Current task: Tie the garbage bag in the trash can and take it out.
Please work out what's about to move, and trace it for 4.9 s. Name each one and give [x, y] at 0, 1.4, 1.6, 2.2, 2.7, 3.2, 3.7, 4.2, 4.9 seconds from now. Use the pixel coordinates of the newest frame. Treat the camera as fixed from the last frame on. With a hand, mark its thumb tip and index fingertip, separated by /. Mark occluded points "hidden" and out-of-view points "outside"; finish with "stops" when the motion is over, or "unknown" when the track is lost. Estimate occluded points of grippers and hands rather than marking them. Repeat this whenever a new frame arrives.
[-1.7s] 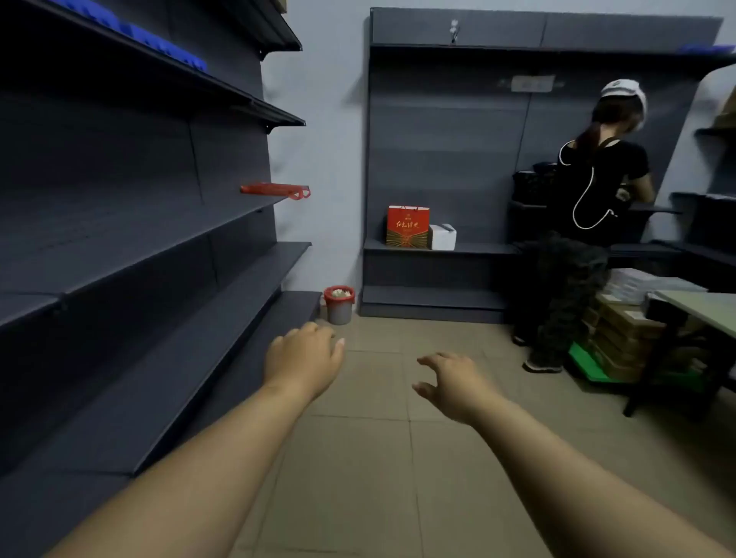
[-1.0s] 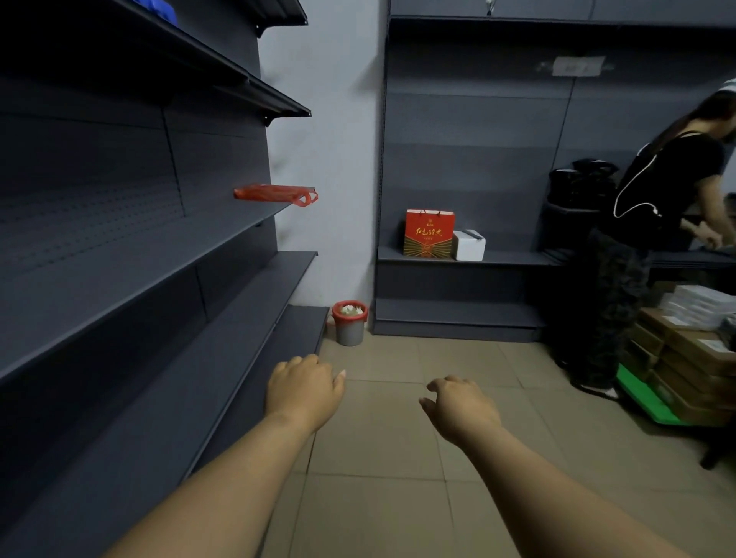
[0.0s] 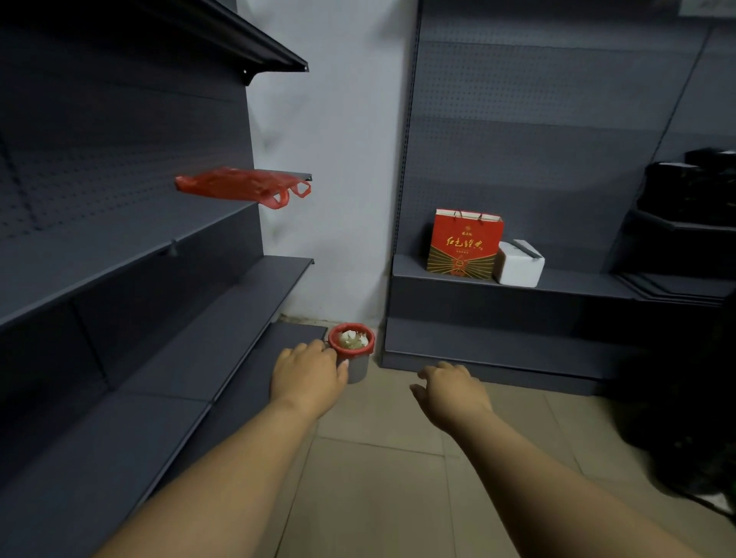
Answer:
left hand: [344, 358]/[329, 359] [350, 246]/[344, 257] [343, 260]/[338, 271] [327, 322]/[324, 328] [323, 331]/[318, 341] [318, 337]/[321, 349] [325, 344]/[324, 349] [323, 339]/[325, 341] [329, 329]/[329, 330]
right hand: [411, 380]/[420, 372] [373, 250]/[372, 249] [370, 262]/[368, 262] [373, 314]/[372, 317] [378, 334]/[371, 343] [371, 344]/[369, 347] [378, 332]/[375, 333] [369, 326]/[368, 323] [370, 332]/[365, 326]

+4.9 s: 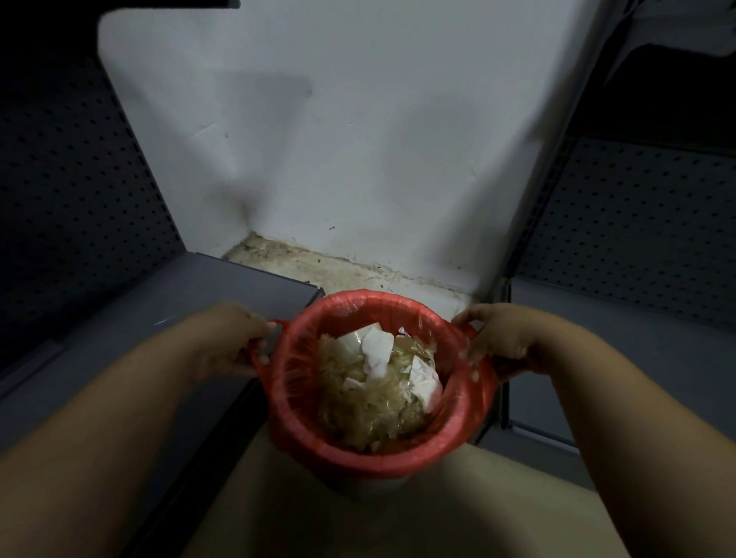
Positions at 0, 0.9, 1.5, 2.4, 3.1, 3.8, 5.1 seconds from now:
red garbage bag filled with trash: [375, 383] [364, 390] [356, 404] [349, 389] [350, 385] [352, 380] [342, 375]
left hand: [276, 327]/[270, 336] [284, 375]/[275, 390] [270, 398]/[252, 426] [240, 354]/[240, 376] [233, 310]/[227, 325] [257, 263]/[267, 261] [238, 220]/[252, 220]
right hand: [463, 365]/[445, 329] [440, 387]/[481, 409] [439, 418]/[464, 441] [430, 387]/[445, 409] [439, 319]/[448, 343] [456, 276]/[440, 286] [425, 254]/[423, 274]

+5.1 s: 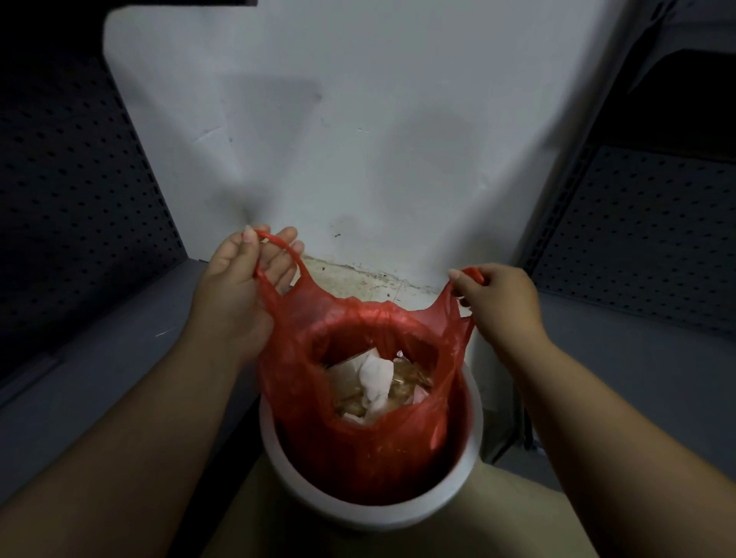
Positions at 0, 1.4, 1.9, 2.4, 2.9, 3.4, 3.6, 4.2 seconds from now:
red garbage bag filled with trash: [366, 397] [378, 414] [373, 416] [369, 422] [373, 420] [374, 414] stops
left hand: [253, 228]/[269, 228] [339, 253]/[407, 334] [388, 302]/[399, 329] [368, 344]/[347, 365] [367, 311]/[367, 331] [314, 347]/[325, 351] [322, 321]/[317, 296] [345, 312]/[367, 324]
right hand: [450, 266]/[447, 287] [371, 323]/[382, 311] [402, 292]/[413, 297] [395, 355]/[398, 356] [388, 330]/[398, 341] [476, 357]/[485, 372] [464, 356]/[453, 364] [403, 381]/[395, 371]

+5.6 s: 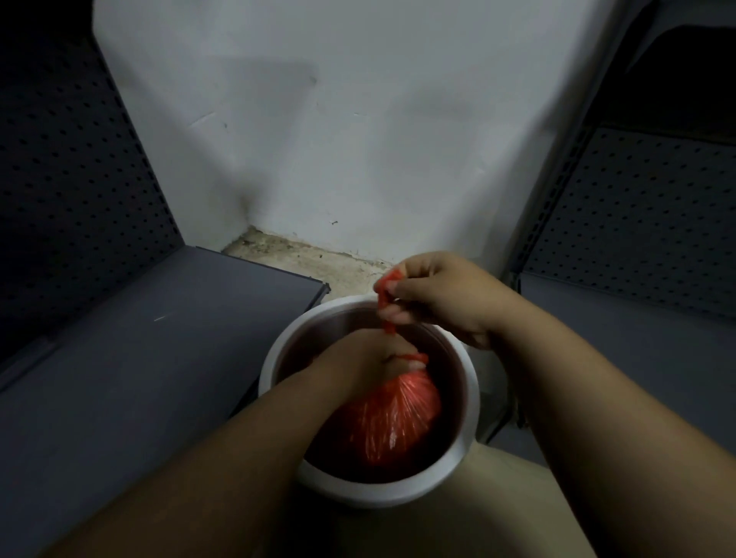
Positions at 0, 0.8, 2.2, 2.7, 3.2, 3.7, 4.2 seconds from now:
red garbage bag filled with trash: [385, 414] [380, 406] [373, 417] [367, 415] [371, 411] [344, 406] [346, 408]
left hand: [424, 363]/[417, 364] [376, 336]/[390, 336] [377, 343]/[379, 366] [357, 348]/[362, 357] [353, 340]/[349, 352] [345, 333]/[349, 336] [293, 325]/[294, 306]
right hand: [383, 288]/[380, 296] [400, 320]/[400, 332] [370, 353]/[364, 346] [389, 365]/[391, 365] [390, 377]/[403, 378] [365, 376]/[361, 355] [365, 381]/[362, 371]

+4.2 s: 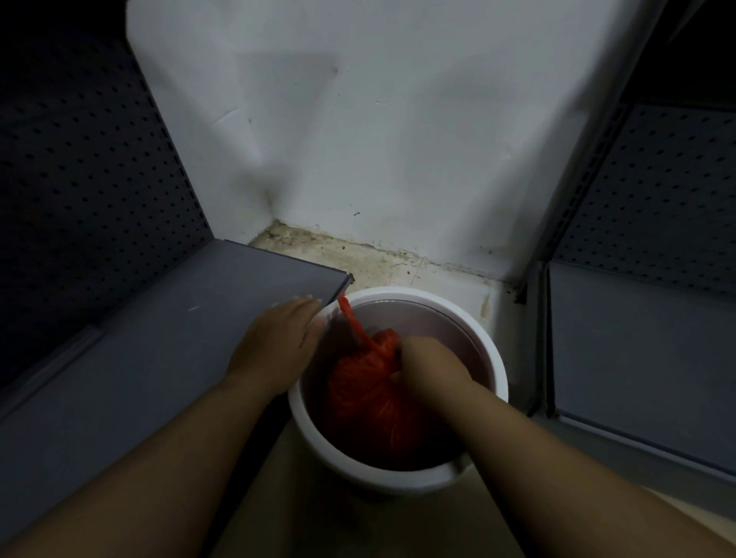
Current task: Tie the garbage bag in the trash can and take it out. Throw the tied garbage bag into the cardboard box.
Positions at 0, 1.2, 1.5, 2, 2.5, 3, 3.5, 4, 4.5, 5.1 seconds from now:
red garbage bag filled with trash: [373, 395] [421, 368] [603, 163] hidden hidden hidden hidden hidden hidden hidden
left hand: [320, 313]/[320, 295] [302, 142]/[307, 179] unknown
right hand: [391, 369]/[387, 359] [477, 169]/[471, 181] unknown

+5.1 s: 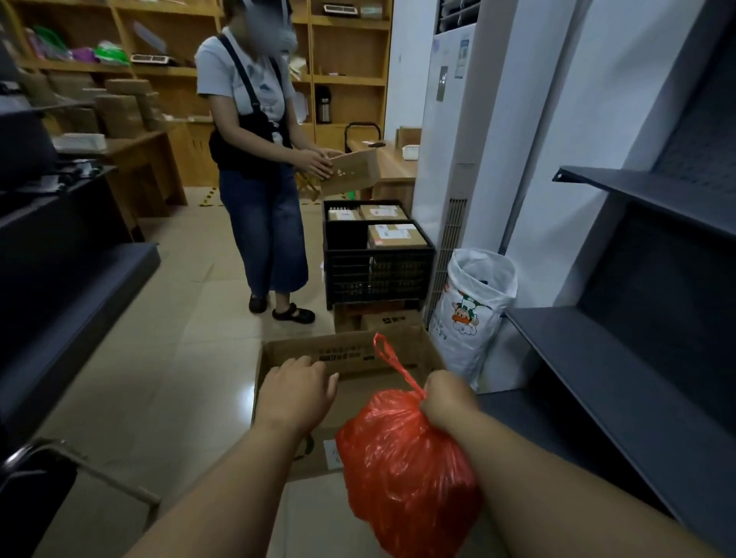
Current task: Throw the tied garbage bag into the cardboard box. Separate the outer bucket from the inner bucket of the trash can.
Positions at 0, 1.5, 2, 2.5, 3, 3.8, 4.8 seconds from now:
red garbage bag filled with trash: [408, 474] [370, 360] [370, 360] [370, 360] hidden hidden hidden
left hand: [338, 368]/[322, 377] [350, 281]/[344, 289] [392, 246]/[385, 253] [453, 240]/[448, 245] [685, 358]/[672, 357] unknown
right hand: [426, 401]/[424, 398] [395, 282]/[393, 286] [426, 265]/[424, 266] [500, 277]/[505, 278] outside unknown

